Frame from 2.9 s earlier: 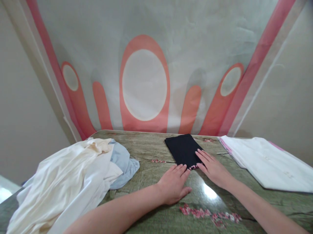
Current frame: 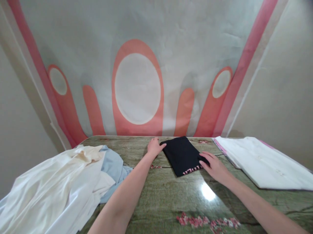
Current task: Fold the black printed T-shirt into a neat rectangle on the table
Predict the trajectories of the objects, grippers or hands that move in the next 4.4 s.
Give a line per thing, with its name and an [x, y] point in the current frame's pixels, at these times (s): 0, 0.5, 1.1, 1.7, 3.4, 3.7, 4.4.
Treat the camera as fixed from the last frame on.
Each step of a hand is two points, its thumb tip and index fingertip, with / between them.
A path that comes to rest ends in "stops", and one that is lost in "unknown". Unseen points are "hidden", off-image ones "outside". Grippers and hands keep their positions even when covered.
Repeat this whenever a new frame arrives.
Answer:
black T-shirt with pink print: [181, 155] [183, 155] [178, 155] [179, 155] [188, 178] [189, 180] [187, 180]
left hand: [165, 144]/[159, 139] [172, 146]/[161, 139] [167, 145]/[165, 139] [169, 141]/[168, 135] [174, 222]/[176, 214] [175, 209]/[179, 199] [183, 177]/[178, 162]
right hand: [202, 162]/[199, 156] [206, 160]/[204, 156] [201, 159]/[199, 156] [193, 142]/[194, 143] [223, 233]/[210, 230] outside/[209, 233] [176, 154]/[179, 149]

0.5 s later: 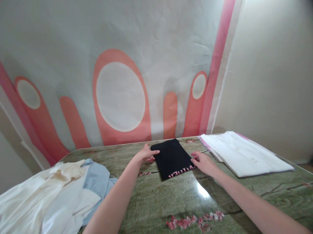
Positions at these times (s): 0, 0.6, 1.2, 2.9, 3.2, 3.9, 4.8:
black T-shirt with pink print: [172, 158] [167, 158] [169, 158] [172, 182] [173, 183] [176, 183] [178, 182]
left hand: [160, 151]/[149, 144] [155, 150]/[154, 144] [158, 145]/[156, 140] [156, 230]/[160, 221] [159, 216]/[164, 205] [171, 181]/[166, 165] unknown
right hand: [193, 159]/[191, 155] [188, 160]/[186, 157] [181, 143]/[182, 144] [205, 230]/[194, 230] outside/[194, 233] [165, 157]/[167, 152] [195, 150]/[195, 149]

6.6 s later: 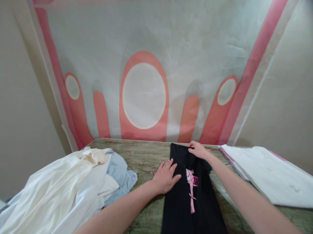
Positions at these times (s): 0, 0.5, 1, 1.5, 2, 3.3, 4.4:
right hand: [190, 150]/[189, 148] [193, 153]/[191, 151] [193, 155]/[191, 152] [193, 154]/[192, 151] [193, 154]/[192, 151] [195, 153]/[193, 149] [204, 155]/[208, 155]

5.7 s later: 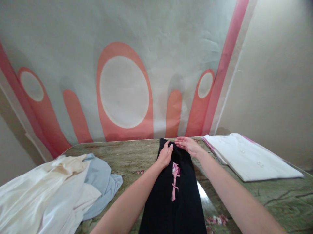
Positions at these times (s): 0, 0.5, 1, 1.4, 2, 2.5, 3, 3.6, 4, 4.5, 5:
left hand: [172, 145]/[170, 141] [173, 147]/[174, 149] [172, 150]/[173, 148] [171, 151]/[172, 148] [171, 153]/[175, 148] [171, 152]/[174, 147] [170, 153]/[172, 149] [171, 150]/[172, 147] [181, 158]/[181, 154] [173, 154]/[175, 150] [171, 158]/[178, 154]
right hand: [179, 143]/[179, 139] [191, 143]/[188, 137] [187, 139]/[185, 138] [189, 143]/[184, 138] [188, 139]/[184, 135] [187, 140]/[183, 137] [185, 140]/[183, 138] [188, 138]/[189, 139] [184, 141]/[185, 140] [183, 144]/[184, 142] [185, 188]/[177, 191]

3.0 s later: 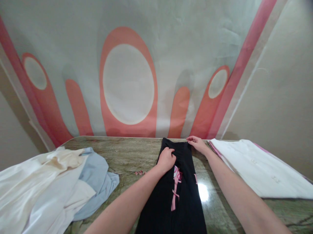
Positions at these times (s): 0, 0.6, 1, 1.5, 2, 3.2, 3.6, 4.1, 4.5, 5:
black T-shirt with pink print: [175, 186] [176, 185] [176, 186] [178, 185] [176, 190] [175, 190] [176, 190] [176, 190] [177, 190] [180, 192]
left hand: [172, 155]/[175, 150] [174, 152]/[175, 149] [184, 162]/[184, 158] [175, 156]/[177, 152] [172, 161]/[180, 157] [175, 164]/[184, 160] [175, 161]/[179, 160] [169, 152]/[171, 147] [168, 155]/[167, 146] [165, 156]/[165, 151]
right hand: [189, 142]/[187, 140] [193, 140]/[193, 141] [187, 143]/[189, 142] [187, 146]/[188, 144] [186, 198]/[177, 200] [186, 180]/[181, 168] [180, 191]/[176, 171] [182, 192]/[174, 177] [179, 197]/[177, 174] [189, 193]/[184, 183]

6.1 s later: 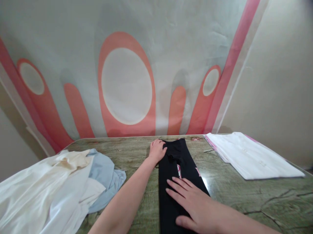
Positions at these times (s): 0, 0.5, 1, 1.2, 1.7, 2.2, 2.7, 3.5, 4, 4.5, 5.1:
black T-shirt with pink print: [181, 181] [180, 179] [181, 177] [181, 177] [183, 184] stops
left hand: [166, 148]/[166, 145] [186, 145]/[188, 143] [176, 142]/[174, 137] [170, 155]/[171, 150] [176, 166]/[176, 161] [179, 170]/[177, 164] [180, 166]/[178, 163] [179, 165]/[179, 164] [169, 164]/[177, 164] [166, 157]/[163, 149] [162, 155]/[161, 149]
right hand: [180, 227]/[167, 191] [180, 223]/[167, 189] [179, 233]/[164, 195] [179, 232]/[164, 194] [183, 176]/[179, 174] [180, 156]/[180, 157] [181, 154]/[182, 159] [180, 157]/[176, 156] [180, 158]/[177, 156] [180, 164]/[174, 164] [170, 179]/[170, 161]

